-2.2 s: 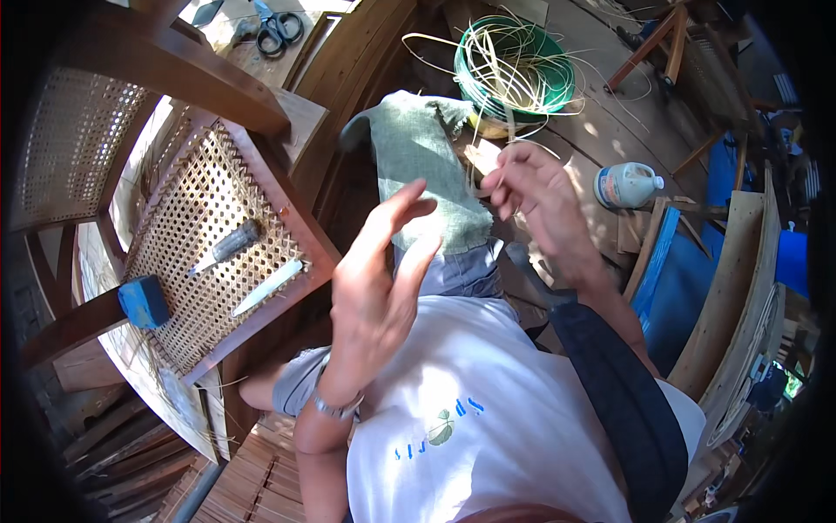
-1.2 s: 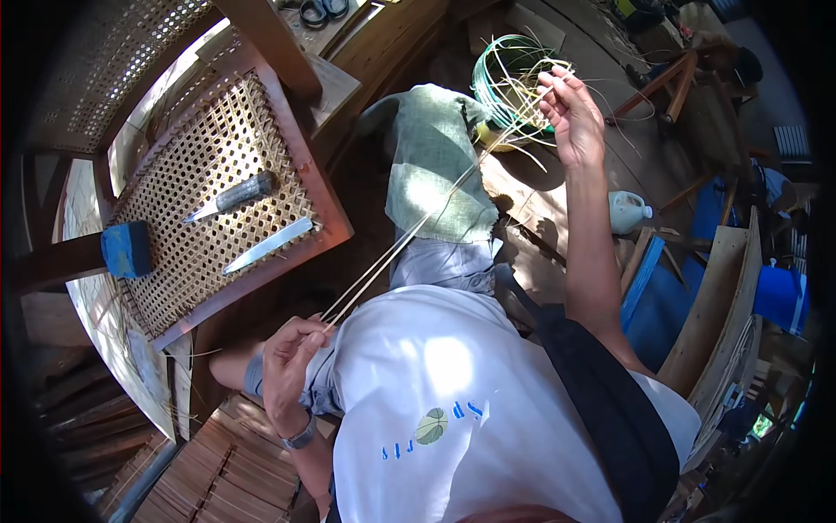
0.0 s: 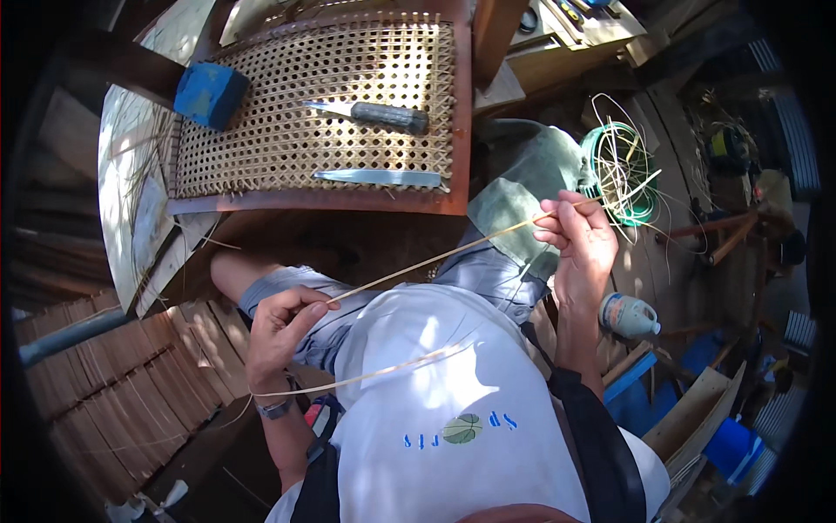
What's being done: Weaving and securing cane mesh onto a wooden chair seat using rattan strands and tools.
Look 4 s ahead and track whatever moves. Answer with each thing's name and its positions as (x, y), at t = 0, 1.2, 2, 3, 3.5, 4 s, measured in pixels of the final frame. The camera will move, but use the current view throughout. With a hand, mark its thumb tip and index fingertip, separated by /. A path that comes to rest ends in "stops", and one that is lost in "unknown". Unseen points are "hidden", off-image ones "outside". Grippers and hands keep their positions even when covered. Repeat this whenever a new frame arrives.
thin rattan strand: (438, 258) (393, 254) (362, 261) (400, 258) (300, 269) (346, 283)
left hand: (323, 308)/(332, 307) (357, 282)/(358, 285) (266, 313)/(267, 319) (260, 321)/(264, 324) (299, 298)/(304, 294) (342, 296)/(353, 295)
right hand: (565, 206)/(559, 193) (448, 214)/(438, 207) (485, 195)/(468, 195) (666, 139)/(661, 129) (383, 266)/(373, 261) (352, 276)/(346, 269)

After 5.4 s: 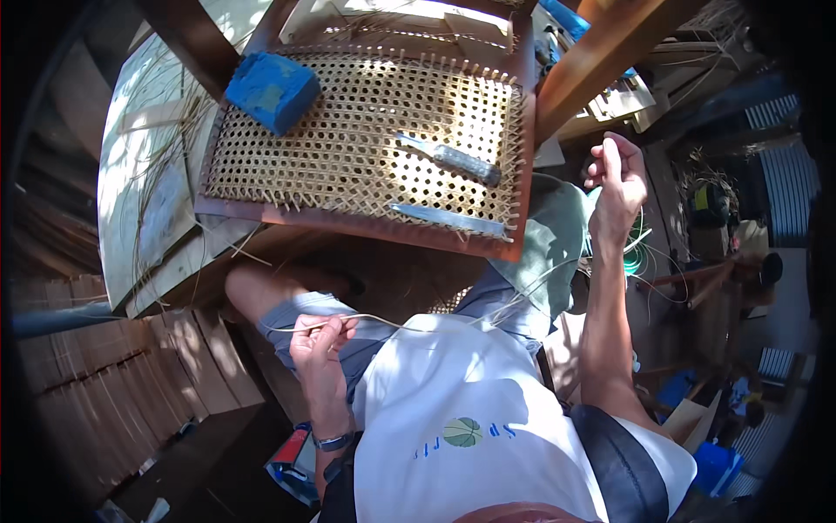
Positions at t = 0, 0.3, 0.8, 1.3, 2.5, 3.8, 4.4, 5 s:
thin rattan strand: (366, 316) (415, 302) (443, 284) (445, 270) (389, 345) (427, 334) (413, 334) (358, 322)
dark-handled scissors: hidden hidden (604, 106) (509, 332) hidden hidden hidden hidden
left hand: (336, 319)/(332, 318) (387, 308)/(387, 307) (401, 293)/(408, 289) (407, 286)/(412, 282) (380, 350)/(379, 349) (398, 349)/(402, 353) (376, 367)/(385, 364) (332, 373)/(338, 368)
right hand: (600, 144)/(597, 136) (566, 95)/(570, 91) (608, 110)/(601, 113) (515, 371)/(524, 344) (608, 77)/(606, 70) (461, 320)/(464, 314) (464, 287)/(471, 284) (432, 285)/(432, 276)

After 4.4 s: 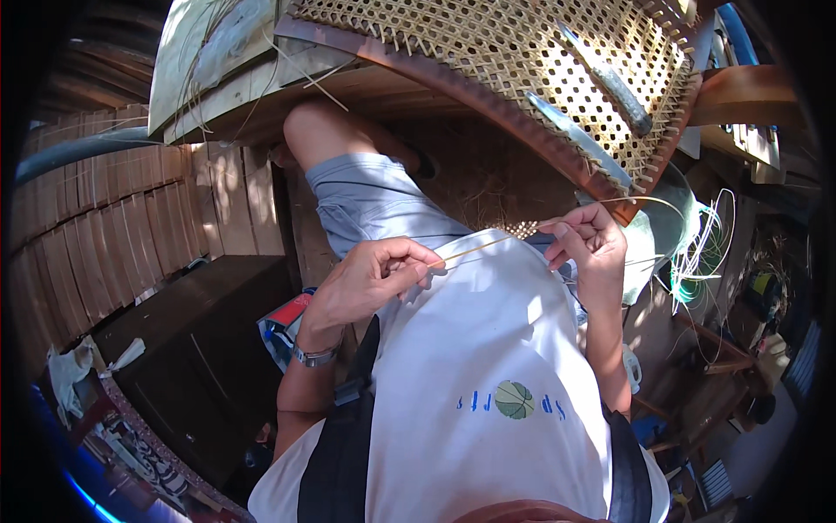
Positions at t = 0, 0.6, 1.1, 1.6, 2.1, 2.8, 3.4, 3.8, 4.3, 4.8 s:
thin rattan strand: (483, 246) (428, 207) (346, 128) (537, 163) (564, 189) (501, 227) hidden hidden (532, 17) (724, 195)
dark-handled scissors: hidden hidden hidden hidden (658, 296) (549, 278) hidden hidden hidden hidden
left hand: (427, 267)/(438, 266) (373, 254)/(381, 251) (339, 211)/(348, 205) (487, 200)/(498, 194) (521, 219)/(527, 210) (491, 237)/(493, 225) (115, 175)/(122, 153) (65, 212)/(61, 198) (497, 115)/(500, 110) (603, 217)/(612, 210)
right hand: (559, 221)/(565, 222) (530, 202)/(532, 192) (682, 125)/(685, 109) (733, 135)/(738, 129) (658, 303)/(655, 289) (540, 325)/(568, 298) (720, 96)/(728, 105) (720, 70)/(720, 67) (754, 110)/(749, 102) (620, 261)/(625, 202)

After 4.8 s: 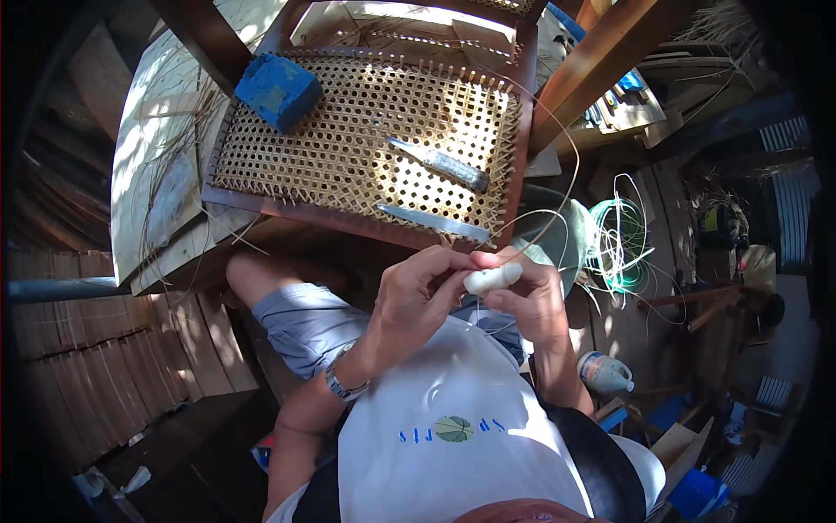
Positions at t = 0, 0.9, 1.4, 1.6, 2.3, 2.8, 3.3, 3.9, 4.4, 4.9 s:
thin rattan strand: (564, 196) (542, 200) (494, 244) (476, 217) (93, 345) (131, 326) (221, 231) (228, 243) (231, 233) (229, 234)
grey-handled pointed knife: (443, 163) (443, 163) (443, 163) (443, 163) (443, 163) (422, 149) (353, 200) (339, 195) (337, 196) (319, 195)
white wax stick: (492, 277) (636, 221) (560, 214) (633, 169) hidden hidden hidden hidden hidden hidden
left hand: (463, 273)/(471, 264) (309, 213)/(315, 205) (432, 272)/(437, 266) (311, 278)/(316, 276) (97, 432)/(93, 419) (189, 212)/(190, 206) (308, 194)/(301, 192) (309, 189)/(303, 189) (312, 193)/(304, 190) (309, 187)/(299, 196)
right hand: (485, 300)/(480, 253) (620, 228)/(619, 203) (549, 224)/(552, 207) (628, 169)/(631, 159) (610, 77)/(611, 74) (438, 157)/(432, 145) (375, 206)/(358, 189) (363, 200)/(350, 189) (365, 210)/(352, 192) (342, 198)/(335, 189)

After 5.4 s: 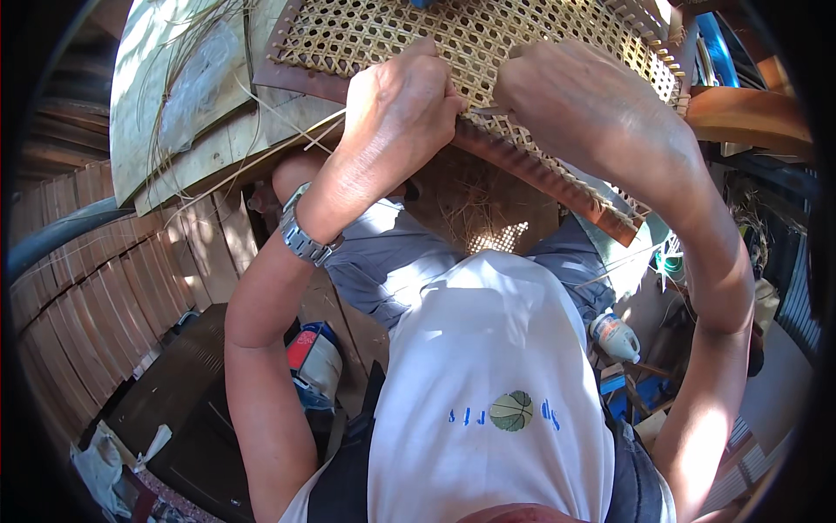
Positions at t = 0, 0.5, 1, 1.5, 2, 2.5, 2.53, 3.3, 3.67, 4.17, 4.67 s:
thin rattan strand: (300, 136) (312, 134) (312, 138) (312, 136) (319, 130) (455, 108) (454, 110) (476, 94) (477, 96) (485, 94) (496, 108)
grey-handled pointed knife: (494, 111) (523, 114) (512, 120) (489, 115) (498, 115) (499, 74) (494, 72) (520, 112) (509, 108) (553, 100) (590, 95)
left hand: (452, 97)/(434, 97) (450, 107)/(442, 102) (444, 90)/(441, 88) (440, 91)/(441, 89) (438, 102)/(447, 92) (443, 99)/(446, 85) (443, 93)/(447, 76) (471, 78)/(454, 71) (462, 81)/(447, 74) (472, 91)/(457, 90) (454, 91)/(442, 84)
right hand: (519, 104)/(521, 92) (545, 119)/(541, 104) (539, 129)/(536, 111) (526, 141)/(507, 103) (531, 127)/(526, 107) (472, 94)/(503, 98) (468, 90)/(496, 92) (540, 118)/(545, 109) (523, 105)/(543, 102) (505, 90)/(532, 94) (547, 113)/(577, 115)

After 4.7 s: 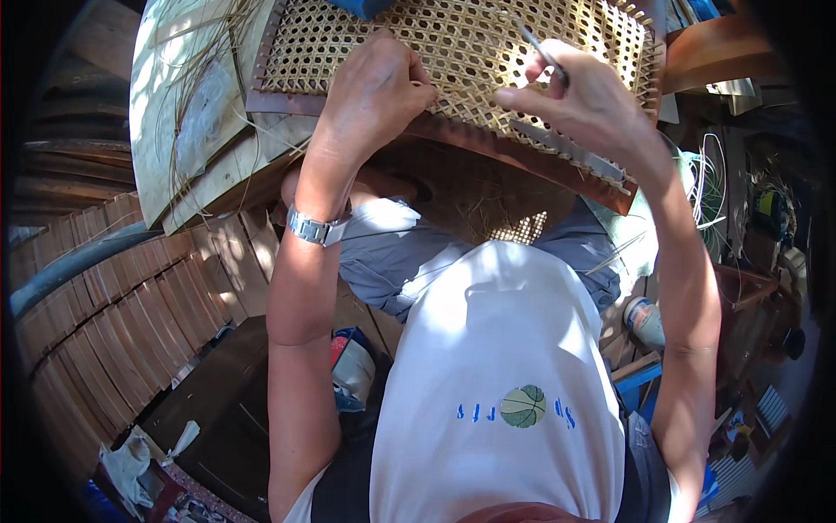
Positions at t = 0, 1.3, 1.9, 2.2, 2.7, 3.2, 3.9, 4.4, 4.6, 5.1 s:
thin rattan strand: (464, 94) (459, 78) (467, 79) (516, 59) (531, 56) (477, 70) (477, 71) (521, 53) (397, 110) (398, 112)
grey-handled pointed knife: (551, 63) (482, 84) hidden hidden hidden (502, 78) (499, 78) (553, 68) (579, 65) (579, 20)
left hand: (422, 86)/(408, 81) (448, 65)/(436, 64) (458, 76)/(441, 69) (468, 71)/(456, 61) (513, 65)/(493, 67) (462, 65)/(442, 67) (468, 70)/(451, 70) (433, 76)/(418, 65) (373, 116)/(350, 100) (374, 127)/(360, 130)
right hand: (514, 89)/(549, 87) (497, 76)/(504, 66) (481, 67)/(513, 66) (576, 54)/(613, 58) (544, 56)/(588, 59) (516, 75)/(528, 54) (503, 66)/(520, 60) (605, 33)/(634, 44) (535, 71)/(560, 62) (563, 46)/(573, 37)

